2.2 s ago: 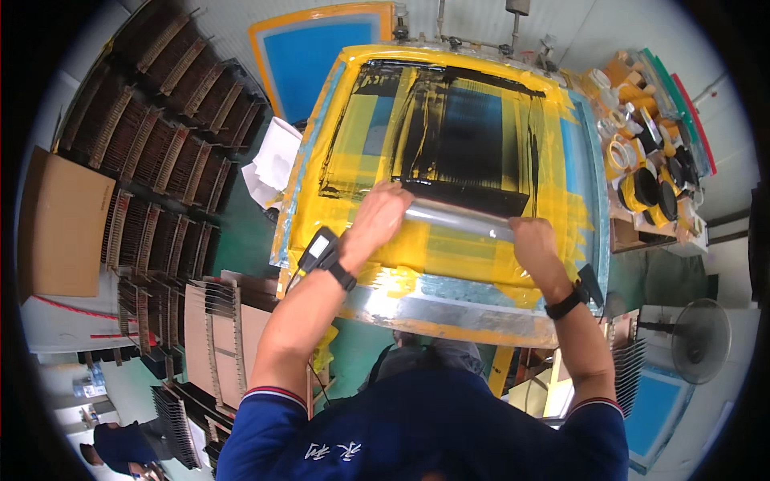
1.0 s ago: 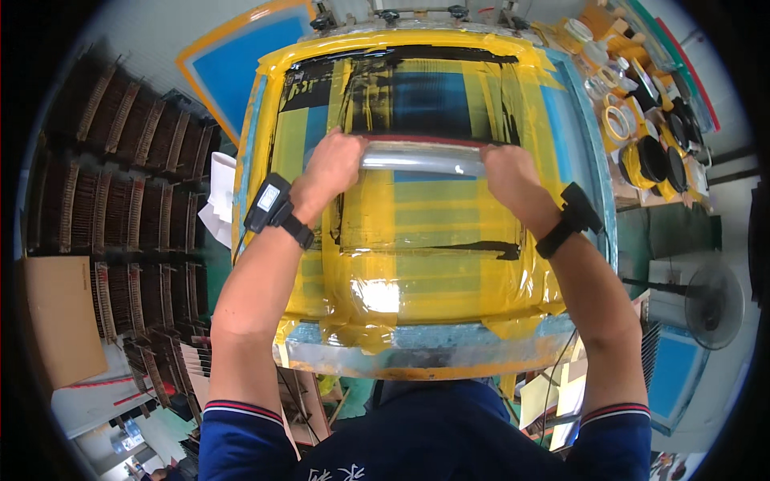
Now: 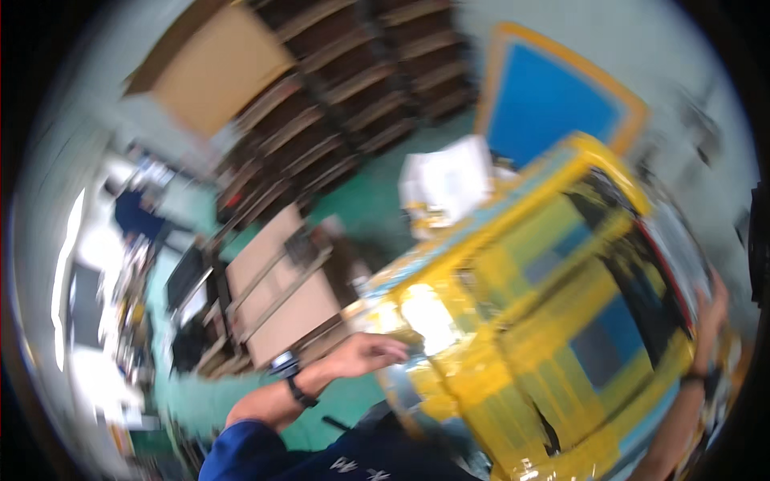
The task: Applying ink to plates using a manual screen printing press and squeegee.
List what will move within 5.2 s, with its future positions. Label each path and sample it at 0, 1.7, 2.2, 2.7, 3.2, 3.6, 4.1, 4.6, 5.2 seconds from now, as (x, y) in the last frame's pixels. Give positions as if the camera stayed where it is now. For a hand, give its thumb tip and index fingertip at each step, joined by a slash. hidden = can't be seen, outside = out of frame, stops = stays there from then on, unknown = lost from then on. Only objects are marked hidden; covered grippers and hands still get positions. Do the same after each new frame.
metal squeegee with red blade: (677, 262) hidden (701, 245) (701, 245) hidden hidden hidden hidden hidden
yellow-taped printing screen frame: (541, 325) (718, 257) (675, 152) stops
small black printed plate: hidden (596, 344) (585, 350) (572, 357) (332, 377) (271, 369) (265, 350) (270, 279) (284, 261)
left hand: (389, 359)/(405, 347) (557, 316)/(562, 299) (566, 296)/(571, 295) (551, 324)/(561, 322) (296, 345)/(310, 328) (243, 352)/(253, 337) (246, 339)/(253, 326) (259, 275)/(262, 259) (278, 257)/(282, 244)

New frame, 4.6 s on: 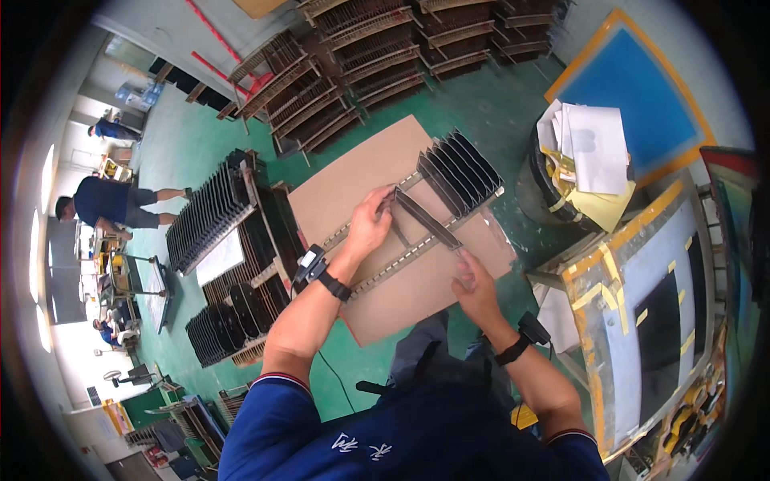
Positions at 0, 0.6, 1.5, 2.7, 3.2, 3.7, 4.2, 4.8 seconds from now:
small black printed plate: (427, 220) (433, 193) (432, 193) hidden hidden hidden hidden hidden
small black printed plate: hidden hidden hidden hidden hidden hidden (634, 448) (659, 370)
left hand: (385, 211)/(392, 187) (400, 185)/(410, 166) (422, 269)/(429, 252) (518, 393)/(525, 390) (546, 435)/(553, 433) (564, 437)/(571, 431) (612, 456)/(616, 451) (638, 372)/(639, 372)
right hand: (453, 281)/(461, 250) (449, 260)/(463, 232) (498, 296)/(498, 287) (545, 439)/(553, 431) outside outside (622, 462)/(615, 461) (652, 406)/(656, 394)

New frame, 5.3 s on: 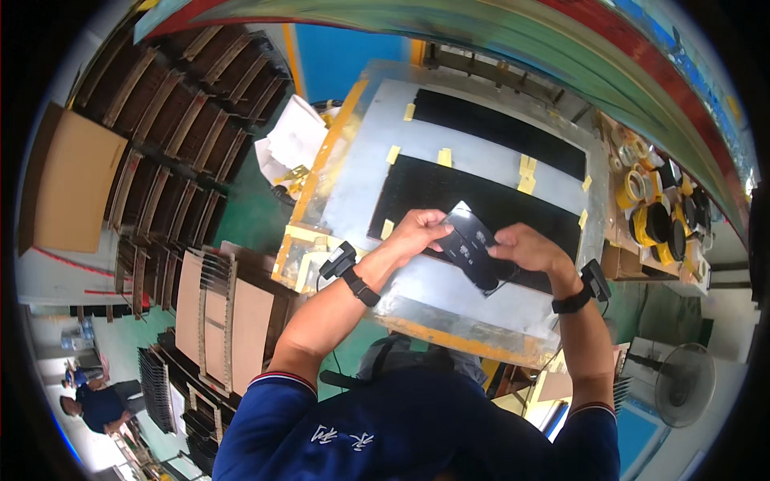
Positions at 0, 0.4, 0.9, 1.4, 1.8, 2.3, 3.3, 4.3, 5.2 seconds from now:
small black printed plate: (476, 247) (493, 200) (487, 165) (485, 168) (490, 172) hidden hidden (477, 146) (477, 146)
blue roller with black handle: (556, 420) (556, 420) (556, 420) (556, 420) (556, 420) (556, 420) (556, 420) (556, 420) (537, 432)
left hand: (451, 229)/(453, 227) (463, 192)/(464, 193) (433, 169)/(443, 152) (436, 178)/(448, 149) (440, 181)/(452, 155) (440, 178)/(452, 163) (436, 182)/(437, 171) (421, 320)/(436, 312) (513, 434)/(535, 426)
right hand: (493, 251)/(505, 254) (512, 231)/(524, 188) (509, 194)/(515, 163) (506, 193)/(513, 160) (509, 191)/(517, 167) (504, 207)/(512, 195) (508, 197)/(513, 186) (479, 359)/(491, 342) (488, 454)/(484, 452)

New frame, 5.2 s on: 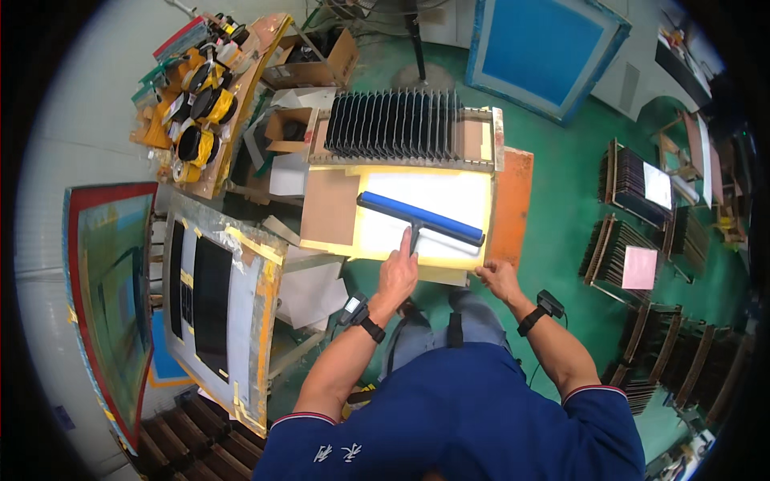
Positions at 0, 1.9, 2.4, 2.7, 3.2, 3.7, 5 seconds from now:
blue roller with black handle: (421, 218) (427, 186) (428, 200) (429, 248) (425, 252) (400, 283) (180, 330)
left hand: (414, 258)/(405, 228) (412, 234)/(398, 203) (402, 249)/(391, 215) (407, 291)/(394, 257) (410, 297)/(394, 265) (399, 327)/(377, 298) (206, 332)/(197, 334)
right hand: (477, 268)/(479, 270) (471, 279)/(466, 277) (461, 276)/(460, 273) (471, 278)/(470, 277) (474, 279)/(472, 280) (477, 273)/(479, 276) (268, 269)/(270, 268)

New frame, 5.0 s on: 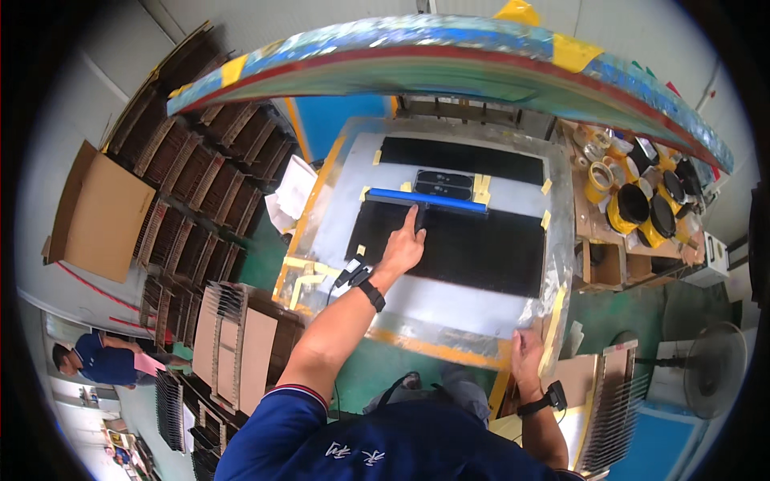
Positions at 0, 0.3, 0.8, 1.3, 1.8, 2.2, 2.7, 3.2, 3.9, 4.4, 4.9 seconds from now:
blue roller with black handle: (427, 201) (432, 197) (433, 201) (435, 181) (433, 205) (430, 217) (478, 310) (545, 444) (566, 434) stops
left hand: (423, 233)/(411, 208) (430, 222)/(418, 197) (428, 231)/(416, 201) (431, 213)/(419, 185) (432, 233)/(421, 203) (425, 248)/(413, 215) (442, 354)/(446, 316) (512, 458)/(538, 445) (398, 426)/(399, 411) (393, 368)/(392, 364) (427, 312)/(419, 312)
right hand: (517, 335)/(517, 336) (513, 338)/(516, 337) (511, 338)/(514, 338) (510, 340)/(513, 338) (512, 342)/(515, 341) (510, 339)/(513, 337) (478, 406)/(484, 404) outside/(461, 480) (462, 465)/(464, 461) (438, 442)/(441, 436) (453, 421)/(454, 417)

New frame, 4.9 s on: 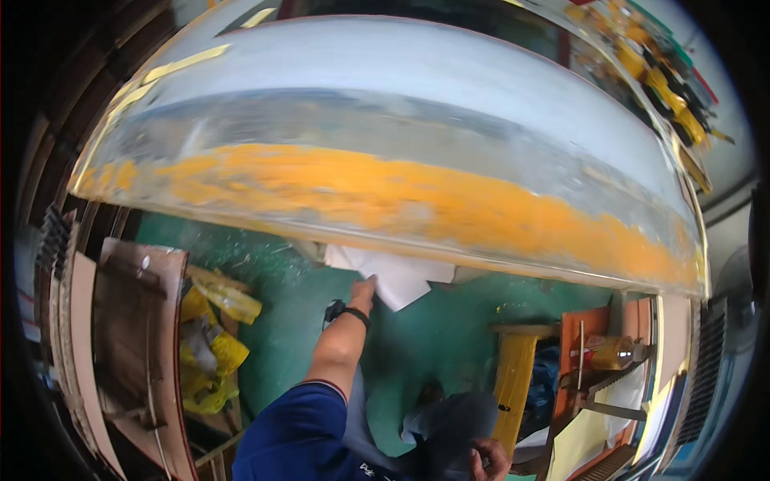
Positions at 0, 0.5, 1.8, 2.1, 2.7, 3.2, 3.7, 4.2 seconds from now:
yellow-taped printing screen frame: hidden hidden hidden hidden hidden hidden outside (386, 29)
white paper sheet: (397, 279) (399, 384) outside outside (449, 12) outside hidden hidden
left hand: (386, 277)/(373, 280) (355, 387)/(359, 379) (372, 52)/(378, 64) (400, 64)/(408, 73) (357, 41)/(357, 64) outside/(376, 17) (175, 58)/(192, 63) (241, 168)/(247, 235)
right hand: (478, 452)/(478, 444) outside/(433, 476) (561, 30)/(549, 2) (510, 74)/(495, 17) (564, 110)/(531, 70) unknown

